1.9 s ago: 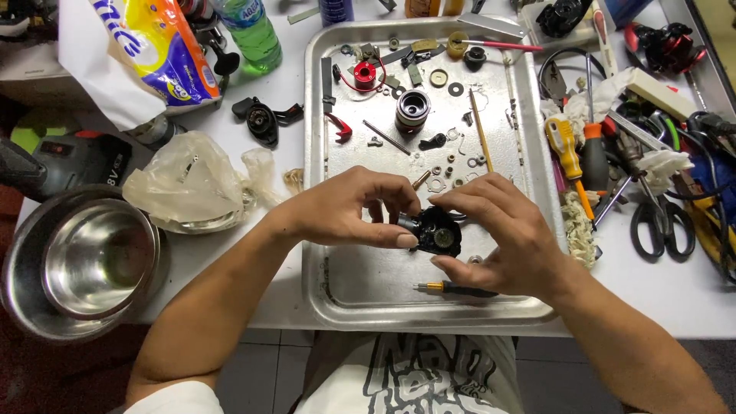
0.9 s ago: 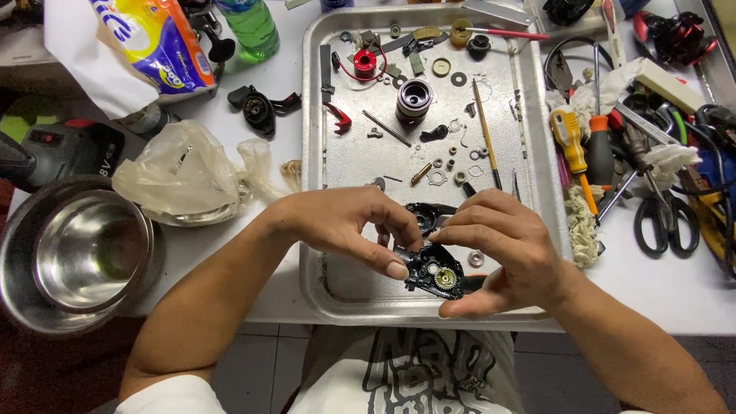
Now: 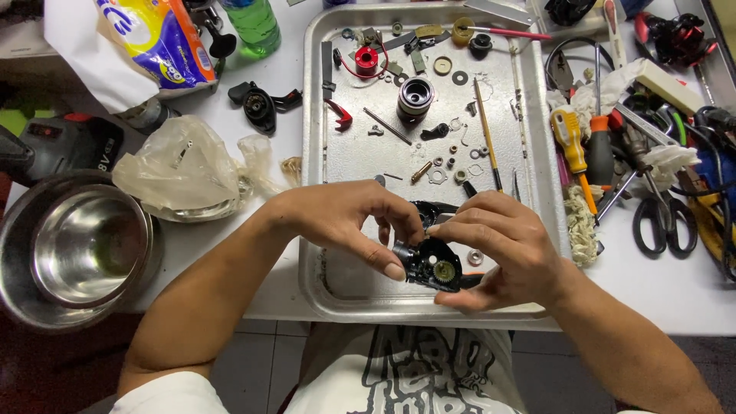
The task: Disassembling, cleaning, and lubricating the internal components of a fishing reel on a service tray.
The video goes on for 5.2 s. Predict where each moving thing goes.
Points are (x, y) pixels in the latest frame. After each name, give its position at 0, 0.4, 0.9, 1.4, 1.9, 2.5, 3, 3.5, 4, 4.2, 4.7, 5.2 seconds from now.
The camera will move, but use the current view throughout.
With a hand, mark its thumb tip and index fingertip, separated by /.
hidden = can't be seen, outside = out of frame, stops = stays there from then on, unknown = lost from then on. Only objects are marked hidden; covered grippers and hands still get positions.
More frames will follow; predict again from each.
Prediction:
black reel body housing with brass gear: (431, 265) (436, 210) (442, 191) (446, 194) (438, 191) (442, 183) (444, 182) (430, 174) (443, 166) (445, 165) (448, 173) (445, 179)
left hand: (397, 275)/(419, 253) (415, 225)/(430, 187) (418, 210)/(430, 169) (424, 207)/(432, 185) (419, 190)/(425, 183) (417, 202)/(420, 183) (422, 198)/(424, 175) (420, 192)/(426, 150) (420, 170)/(434, 143) (423, 173)/(430, 137) (422, 173)/(433, 144) (420, 190)/(432, 143)
right hand: (430, 300)/(437, 233) (447, 244)/(455, 168) (486, 194)/(456, 190) (480, 182)/(463, 209) (465, 177)/(462, 210) (468, 167)/(470, 198) (474, 167)/(467, 198) (469, 180)/(449, 180) (476, 178)/(456, 157) (476, 182)/(463, 154) (471, 192)/(468, 163) (470, 193)/(468, 165)

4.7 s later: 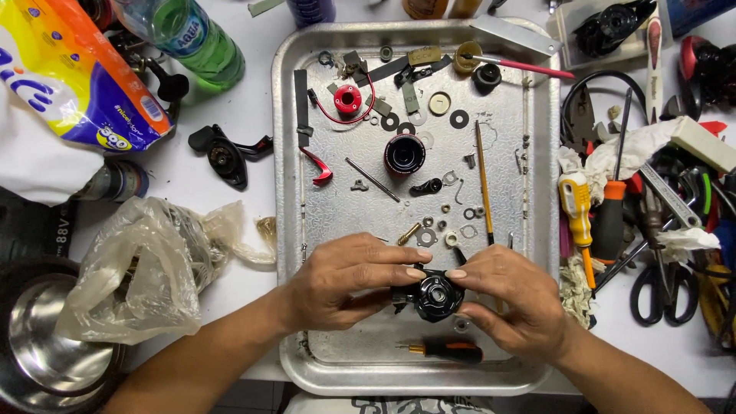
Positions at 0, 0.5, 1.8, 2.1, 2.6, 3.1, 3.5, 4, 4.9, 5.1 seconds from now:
black reel body housing with brass gear: (432, 296) (429, 299) (432, 308) (432, 309) (432, 309) (429, 282) (435, 225) (433, 244) (435, 255) (436, 259)
left hand: (404, 294)/(415, 274) (403, 297)/(416, 265) (407, 302)/(420, 284) (405, 301)/(422, 286) (408, 302)/(429, 282) (419, 310)/(420, 242) (430, 261)/(421, 176) (427, 275)/(426, 206) (427, 284)/(428, 224) (428, 290)/(428, 225)
right hand: (458, 311)/(456, 278) (456, 318)/(456, 285) (439, 336)/(445, 281) (438, 330)/(445, 281) (444, 331)/(446, 280) (436, 302)/(447, 258) (441, 248)/(450, 198) (441, 264)/(450, 218) (440, 277)/(451, 229) (440, 282)/(451, 231)

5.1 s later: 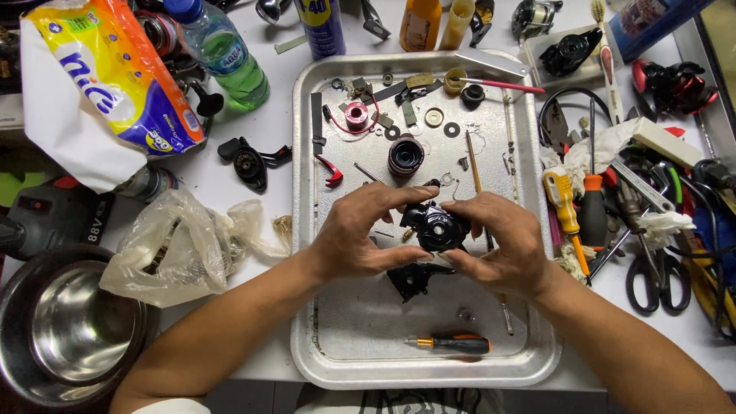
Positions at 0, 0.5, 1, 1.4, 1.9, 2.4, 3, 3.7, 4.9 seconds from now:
black reel body housing with brass gear: (436, 227) (435, 225) (434, 224) (434, 223) (434, 222) (433, 219) (435, 227) (433, 228) (433, 207)
left hand: (430, 255)/(427, 192) (432, 251)/(430, 192) (435, 247)/(431, 200) (433, 247)/(431, 198) (430, 251)/(428, 190) (431, 239)/(431, 187) (428, 254)/(428, 196) (426, 254)/(426, 199) (429, 243)/(427, 180)
right hand: (441, 250)/(447, 202) (440, 246)/(448, 201) (444, 242)/(448, 199) (442, 240)/(444, 196) (441, 244)/(444, 198) (443, 236)/(447, 194) (441, 249)/(445, 201) (441, 250)/(441, 201) (462, 205)/(447, 213)

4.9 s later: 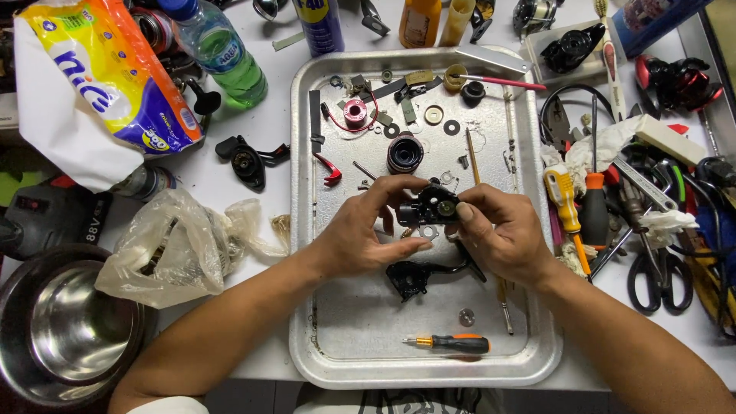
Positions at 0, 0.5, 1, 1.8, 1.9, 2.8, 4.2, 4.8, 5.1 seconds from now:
black reel body housing with brass gear: (432, 207) (432, 209) (433, 215) stops
left hand: (428, 243)/(426, 179) (425, 237)/(425, 177) (430, 244)/(428, 184) (427, 243)/(422, 197) (427, 243)/(422, 199) (425, 235)/(430, 183) (420, 241)/(413, 195) (421, 237)/(418, 194) (420, 241)/(415, 200)
right hand: (462, 205)/(446, 213) (460, 205)/(445, 221) (460, 207)/(445, 224) (462, 213)/(447, 239) (463, 214)/(447, 238) (460, 212)/(442, 221) (449, 248)/(450, 234) (448, 242)/(447, 228) (446, 243)/(446, 222)

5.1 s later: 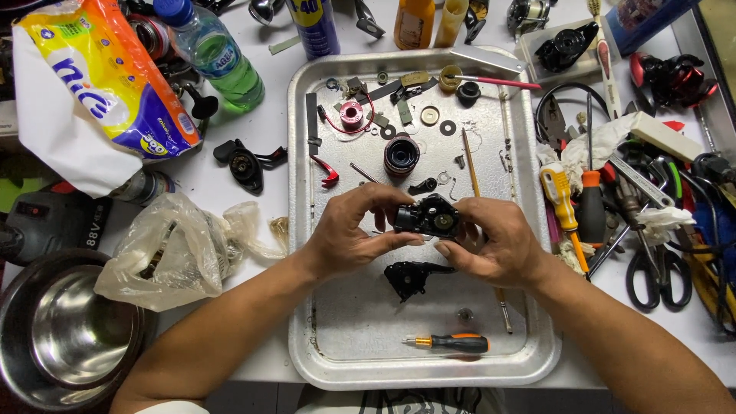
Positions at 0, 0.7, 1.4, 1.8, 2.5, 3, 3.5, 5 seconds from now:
black reel body housing with brass gear: (429, 216) (420, 217) (423, 218) (430, 216) (431, 218) (429, 222) (418, 225) (354, 291)
red-handled small brush: (498, 82) (498, 82) (498, 82) (498, 82) (498, 82) (498, 82) (498, 82) (500, 67)
left hand: (416, 240)/(410, 200) (417, 250)/(399, 208) (415, 249)/(401, 204) (418, 246)/(403, 205) (424, 249)/(405, 215) (425, 255)/(404, 220) (416, 259)/(394, 228) (343, 323)/(326, 283)
right hand: (441, 242)/(442, 221) (435, 235)/(433, 195) (438, 240)/(442, 197) (444, 236)/(451, 190) (442, 235)/(446, 190) (442, 238)/(444, 193) (445, 252)/(444, 200) (507, 72)/(525, 68)

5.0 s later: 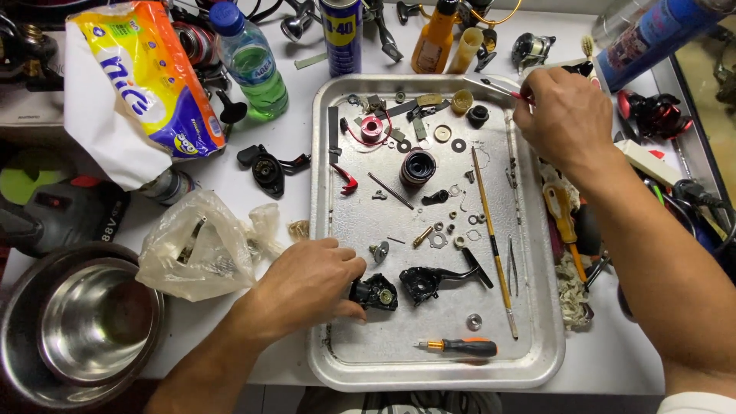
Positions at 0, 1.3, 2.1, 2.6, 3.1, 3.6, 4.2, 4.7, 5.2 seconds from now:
red-handled small brush: (513, 93) (523, 108) (506, 96) (506, 100) (510, 98) (513, 99) (633, 101) (692, 140) outside
right hand: (518, 98)/(534, 96) (536, 118)/(547, 113) (510, 102)/(522, 96) (510, 104)/(518, 98) (510, 95)/(522, 96) (526, 93)/(522, 98) (646, 103)/(633, 117) (652, 150)/(658, 155) (697, 240)/(694, 229)

